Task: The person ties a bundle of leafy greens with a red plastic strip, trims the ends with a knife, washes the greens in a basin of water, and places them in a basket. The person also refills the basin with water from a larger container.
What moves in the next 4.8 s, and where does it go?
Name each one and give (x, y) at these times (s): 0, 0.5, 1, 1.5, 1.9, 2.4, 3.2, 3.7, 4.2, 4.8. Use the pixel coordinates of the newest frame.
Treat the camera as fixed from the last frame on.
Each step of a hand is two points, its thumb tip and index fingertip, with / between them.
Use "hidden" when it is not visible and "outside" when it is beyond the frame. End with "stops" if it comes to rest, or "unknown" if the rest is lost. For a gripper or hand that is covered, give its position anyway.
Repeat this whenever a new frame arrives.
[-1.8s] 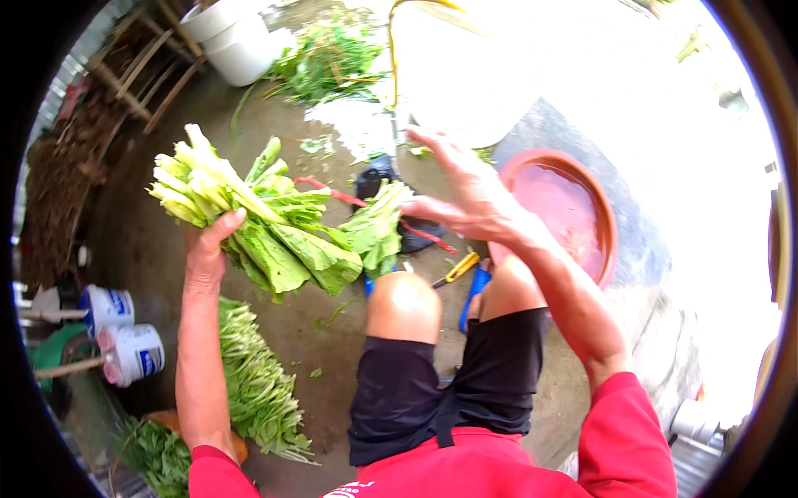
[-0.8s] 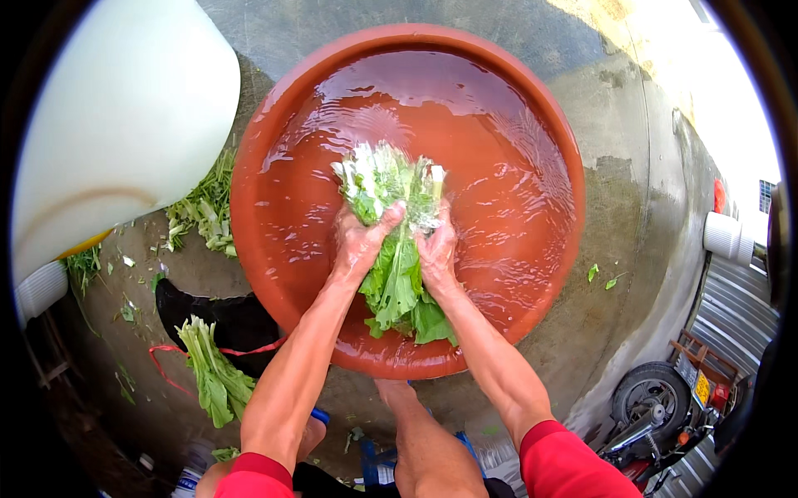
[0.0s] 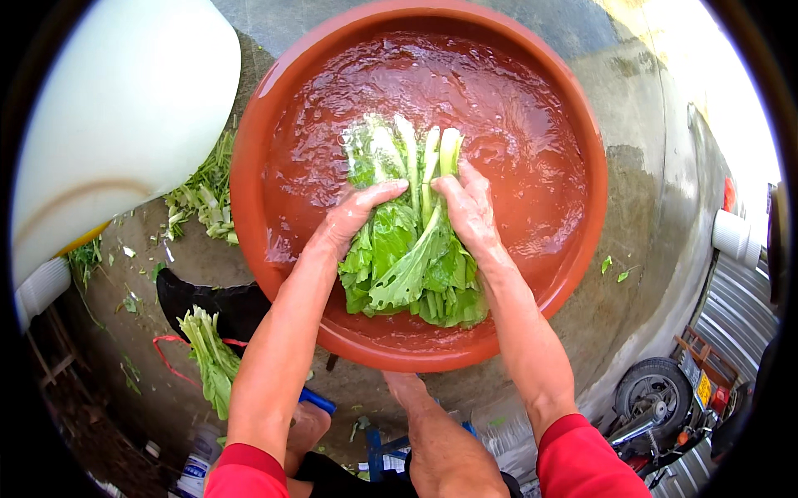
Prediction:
bundle of leafy greens: (409, 224) (413, 219) (412, 230) (410, 204) (402, 190) (390, 163) (386, 172) (383, 160) (421, 198) (411, 215)
left hand: (405, 186)/(407, 178) (404, 182)/(407, 183) (401, 192)/(407, 189) (389, 161)/(399, 155) (378, 138)/(373, 127) (367, 105)/(366, 102) (366, 126)/(376, 122) (379, 121)/(371, 95) (425, 264)/(443, 262) (415, 282)/(402, 248)
right hand: (436, 181)/(432, 162) (452, 181)/(461, 155) (431, 184)/(447, 159) (416, 171)/(433, 131) (399, 137)/(413, 112) (375, 108)/(403, 77) (392, 140)/(409, 117) (385, 142)/(395, 108) (481, 257)/(470, 223) (414, 273)/(425, 241)

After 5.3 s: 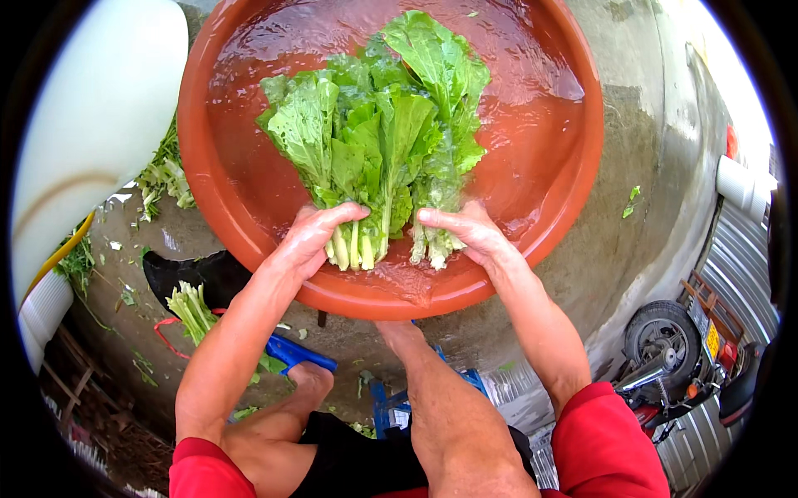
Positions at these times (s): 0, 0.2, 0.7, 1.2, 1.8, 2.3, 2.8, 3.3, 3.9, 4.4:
bundle of leafy greens: (380, 149) (386, 156) (382, 162) (395, 165) (407, 160) (407, 160) (400, 159) (398, 167) (400, 169) (392, 168)
left hand: (365, 212)/(366, 207) (361, 214)/(368, 213) (366, 210)/(375, 211) (367, 213)/(376, 216) (377, 209)/(383, 210) (360, 211)/(366, 211) (366, 214)/(368, 211) (361, 205)/(378, 206) (368, 213)/(373, 203) (374, 226)/(377, 215)
right hand: (418, 216)/(423, 190) (450, 223)/(444, 200) (414, 224)/(413, 208) (429, 202)/(430, 189) (601, 237)/(595, 230) (591, 224)/(585, 207) (506, 247)/(507, 218) (424, 210)/(432, 186) (399, 224)/(408, 203) (389, 218)/(391, 213)

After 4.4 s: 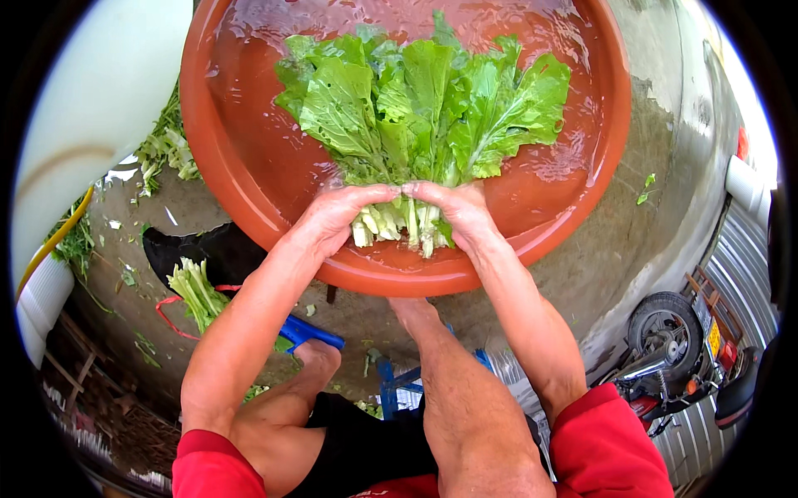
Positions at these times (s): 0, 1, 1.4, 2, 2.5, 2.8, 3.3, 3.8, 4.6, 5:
bundle of leafy greens: (414, 137) (426, 133) (446, 121) (464, 108) (527, 140) hidden outside (198, 382) (183, 406) (191, 423)
single green leaf with stalk: hidden hidden hidden hidden hidden (433, 45) (433, 45) (433, 45) (376, 49) (369, 83)
left hand: (394, 197)/(395, 186) (420, 181)/(428, 191) (364, 105)/(375, 106) (464, 143)/(496, 94) (296, 217)/(291, 165) (214, 401)/(144, 362) unknown
right hand: (410, 189)/(410, 185) (380, 219)/(396, 191) (417, 204)/(424, 188) (455, 201)/(467, 175) (607, 181)/(604, 152) unknown

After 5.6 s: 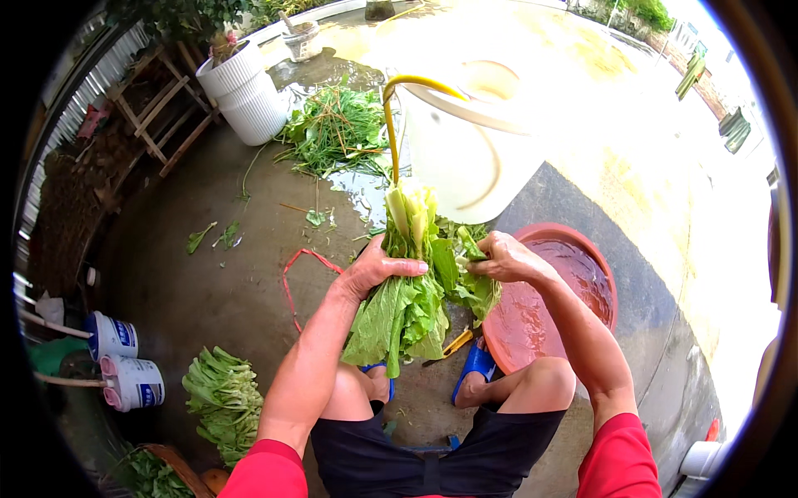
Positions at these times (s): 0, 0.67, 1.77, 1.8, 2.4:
bundle of leafy greens: (405, 280) (350, 274) (356, 306) (364, 306) (379, 311)
single green leaf with stalk: (474, 271) (420, 226) hidden hidden hidden
red plastic strip: (319, 256) (319, 256) (319, 256) (319, 256) (337, 276)
left hand: (424, 269)/(426, 237) (366, 257)/(368, 229) (364, 299)/(358, 289) (370, 300)/(362, 291) (388, 311)/(371, 279)
right hand: (463, 263)/(477, 262) (410, 213)/(419, 208) (377, 309)/(382, 295) (377, 309)/(382, 296) (421, 326)/(423, 318)

